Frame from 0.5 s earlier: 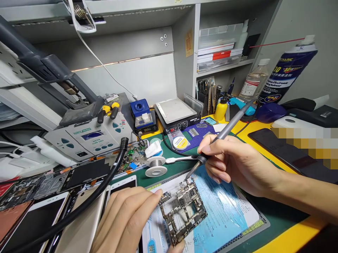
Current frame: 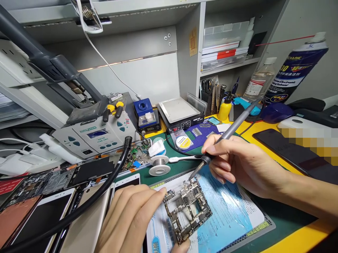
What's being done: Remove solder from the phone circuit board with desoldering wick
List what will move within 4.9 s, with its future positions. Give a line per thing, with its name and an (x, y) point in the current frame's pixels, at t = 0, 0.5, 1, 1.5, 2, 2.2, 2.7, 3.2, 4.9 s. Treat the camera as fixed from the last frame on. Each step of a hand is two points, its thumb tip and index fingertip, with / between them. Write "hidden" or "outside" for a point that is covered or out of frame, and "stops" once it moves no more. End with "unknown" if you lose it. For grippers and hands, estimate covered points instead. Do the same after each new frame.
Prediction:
phone circuit board: hidden hidden (186, 217) (183, 223) (186, 224) (183, 227) outside (153, 237) hidden
right hand: (206, 151)/(212, 155) (206, 151)/(214, 155) (206, 151)/(213, 156) (206, 152)/(210, 157) (211, 152)/(211, 155) (211, 150)/(211, 154) (208, 148)/(209, 152) (209, 147)/(208, 150) (212, 145)/(214, 150)

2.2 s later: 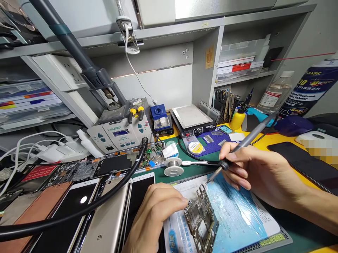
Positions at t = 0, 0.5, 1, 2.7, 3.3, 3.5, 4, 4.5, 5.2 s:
phone circuit board: (201, 220) (184, 222) (184, 215) hidden (153, 218) (156, 213) (157, 201) (159, 198) (159, 199)
left hand: (178, 224)/(188, 205) (176, 225)/(171, 192) (185, 226)/(170, 191) unknown
right hand: (227, 155)/(226, 159) (225, 153)/(225, 157) (225, 153)/(223, 156) (228, 151)/(230, 156) (228, 151)/(228, 156) (228, 151)/(227, 155) (226, 149)/(225, 152) stops

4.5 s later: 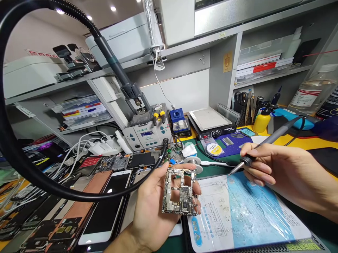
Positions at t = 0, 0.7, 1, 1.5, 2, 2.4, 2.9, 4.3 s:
phone circuit board: (180, 191) (180, 192) (180, 192) (201, 198) (215, 201) (215, 196) (216, 198) (216, 200)
gray soldering iron: (262, 145) (261, 147) (263, 146) (262, 144) (259, 142) (257, 140) (255, 143) (232, 136)
left hand: (168, 161)/(196, 169) (169, 162)/(196, 170) (171, 162)/(197, 170) (197, 194)/(197, 167) (219, 220)/(207, 176) (210, 214)/(207, 181) (210, 217)/(207, 187) unknown
right hand: (246, 150)/(246, 154) (246, 150)/(245, 153) (245, 150)/(245, 153) (242, 145)/(244, 151) (234, 140)/(224, 141) (235, 139)/(225, 139) (232, 144)/(222, 143) (218, 139)/(213, 139)

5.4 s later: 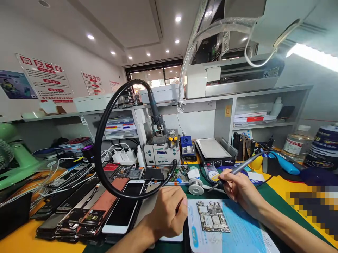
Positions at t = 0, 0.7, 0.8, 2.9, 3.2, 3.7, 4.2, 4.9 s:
gray soldering iron: (235, 172) (237, 169) (237, 167) (242, 163) (231, 168) (232, 171) (237, 174) (238, 175)
green desoldering wick spool: hidden hidden hidden hidden (182, 184) (186, 190) (196, 183) (199, 184)
left hand: (193, 207)/(192, 193) (182, 186)/(180, 178) (183, 185)/(182, 177) (198, 160)/(194, 156) (190, 186)/(187, 180) (191, 190)/(190, 184) (201, 186)/(202, 177) (201, 187)/(204, 176)
right hand: (216, 169)/(214, 173) (219, 164)/(215, 163) (220, 163)/(216, 162) (226, 156)/(221, 156) (218, 163)/(213, 163) (214, 173)/(212, 178) (220, 181)/(226, 187) (220, 186)/(223, 189)

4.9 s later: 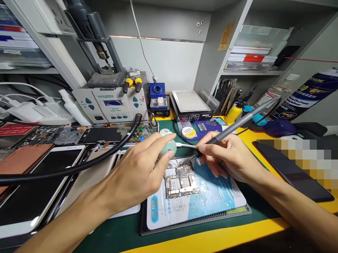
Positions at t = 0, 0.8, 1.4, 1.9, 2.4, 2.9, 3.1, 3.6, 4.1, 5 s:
green desoldering wick spool: (168, 148) (168, 148) (169, 148) (168, 148) (168, 148) (166, 148) (164, 149) (162, 152) (162, 152) (161, 155)
left hand: (171, 152)/(177, 136) (172, 152)/(178, 136) (172, 152)/(179, 136) (171, 152)/(180, 138) (170, 152)/(178, 138) (171, 151)/(177, 138) (171, 151)/(175, 140) (169, 152)/(173, 143) (168, 154)/(173, 147) (170, 156)/(172, 149)

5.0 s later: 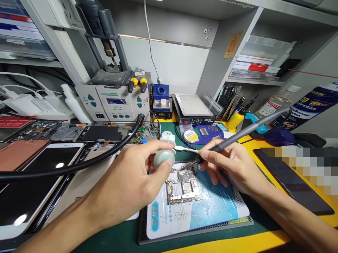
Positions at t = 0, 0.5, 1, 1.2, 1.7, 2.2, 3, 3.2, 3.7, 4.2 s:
green desoldering wick spool: (164, 159) (164, 160) (163, 161) (163, 162) (162, 162) (163, 165) (162, 166) stops
left hand: (174, 161)/(176, 153) (173, 160)/(175, 153) (173, 162)/(174, 155) (174, 162)/(173, 156) (173, 163)/(172, 157) (174, 166)/(169, 158) (176, 166)/(170, 160) (177, 166)/(171, 159) (175, 170)/(169, 160) (175, 171)/(170, 161)
right hand: (198, 155)/(204, 159) (201, 152)/(199, 154) (198, 154)/(203, 160) stops

